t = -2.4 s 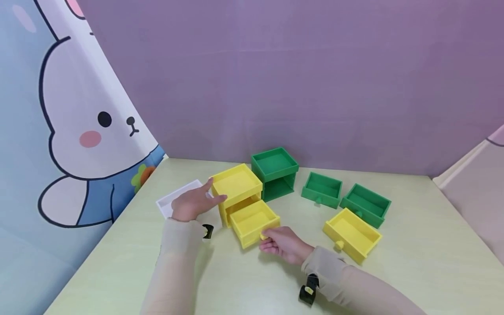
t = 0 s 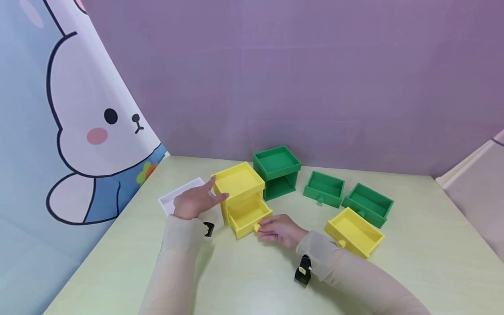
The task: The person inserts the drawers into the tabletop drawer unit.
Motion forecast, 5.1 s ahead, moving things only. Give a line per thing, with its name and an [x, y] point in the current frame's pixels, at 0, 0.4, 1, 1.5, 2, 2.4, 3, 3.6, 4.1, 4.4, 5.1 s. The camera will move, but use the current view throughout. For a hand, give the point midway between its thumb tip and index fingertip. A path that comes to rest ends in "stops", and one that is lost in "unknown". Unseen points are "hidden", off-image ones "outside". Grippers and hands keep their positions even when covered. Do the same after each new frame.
right hand: [257, 228] [256, 228] [252, 221] [249, 217] [247, 215] [249, 214] [290, 224] [317, 248] [327, 249] [334, 244] [345, 242]

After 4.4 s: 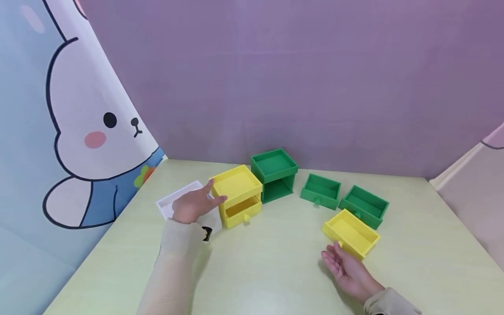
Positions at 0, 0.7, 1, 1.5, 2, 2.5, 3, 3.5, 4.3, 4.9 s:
yellow drawer: [351, 234] [354, 233] [343, 233] [316, 231] [294, 224] [285, 216] [266, 216] [255, 218] [251, 215] [251, 215]
right hand: [331, 245] [342, 244] [339, 247] [316, 249] [296, 241] [285, 234] [269, 235] [259, 237] [255, 234] [256, 231]

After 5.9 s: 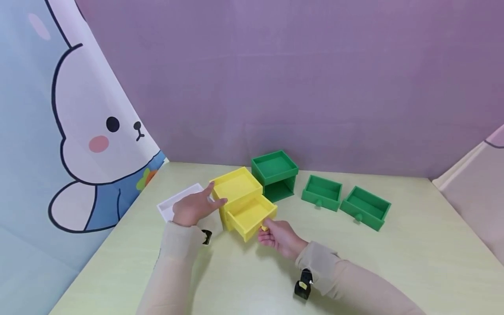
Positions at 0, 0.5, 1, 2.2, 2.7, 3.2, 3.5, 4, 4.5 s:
yellow drawer: [251, 215] [250, 216] [243, 214] [245, 212] [245, 212] [243, 209] [243, 209] stops
right hand: [258, 226] [257, 231] [251, 227] [254, 225] [254, 220] [250, 215] [248, 213] [247, 211] [246, 209]

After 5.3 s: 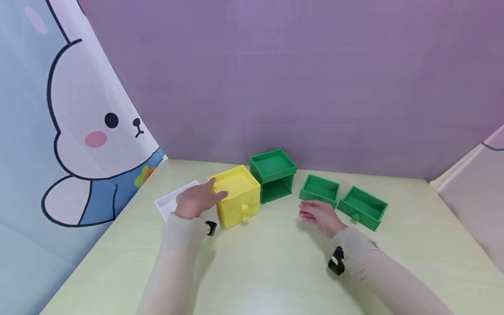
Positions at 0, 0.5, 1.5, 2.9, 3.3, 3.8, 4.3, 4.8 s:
green drawer: [320, 191] [320, 191] [320, 191] [324, 203] [316, 206] [305, 208] [297, 208] [291, 206]
left hand: [219, 184] [256, 162] [258, 165] [265, 173] stops
right hand: [299, 205] [316, 205] [313, 200] [326, 215] [321, 222] [310, 224] [301, 222] [295, 220]

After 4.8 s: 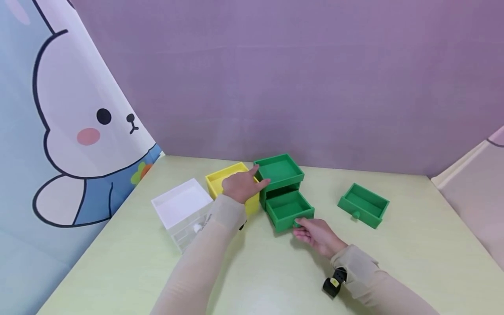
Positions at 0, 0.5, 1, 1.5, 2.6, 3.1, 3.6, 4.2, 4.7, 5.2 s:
green drawer: [289, 210] [290, 210] [290, 210] [289, 207] [288, 206] [287, 205] [285, 202] [283, 199] stops
right hand: [293, 224] [293, 223] [293, 223] [293, 220] [295, 221] [292, 218] [289, 212] [285, 207] stops

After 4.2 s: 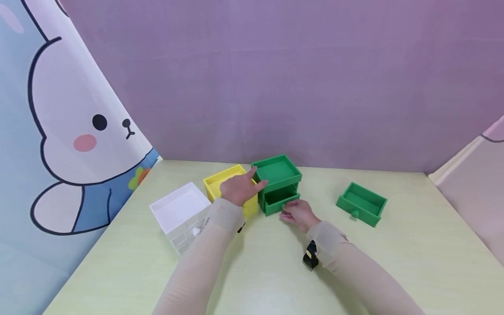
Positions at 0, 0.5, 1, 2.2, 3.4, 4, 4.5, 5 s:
green drawer: [362, 203] [362, 203] [362, 203] [362, 203] [366, 202] [367, 207] [357, 207] [341, 214]
right hand: [283, 208] [282, 205] [282, 204] [358, 214] [364, 215] [367, 221] [359, 226] [345, 235]

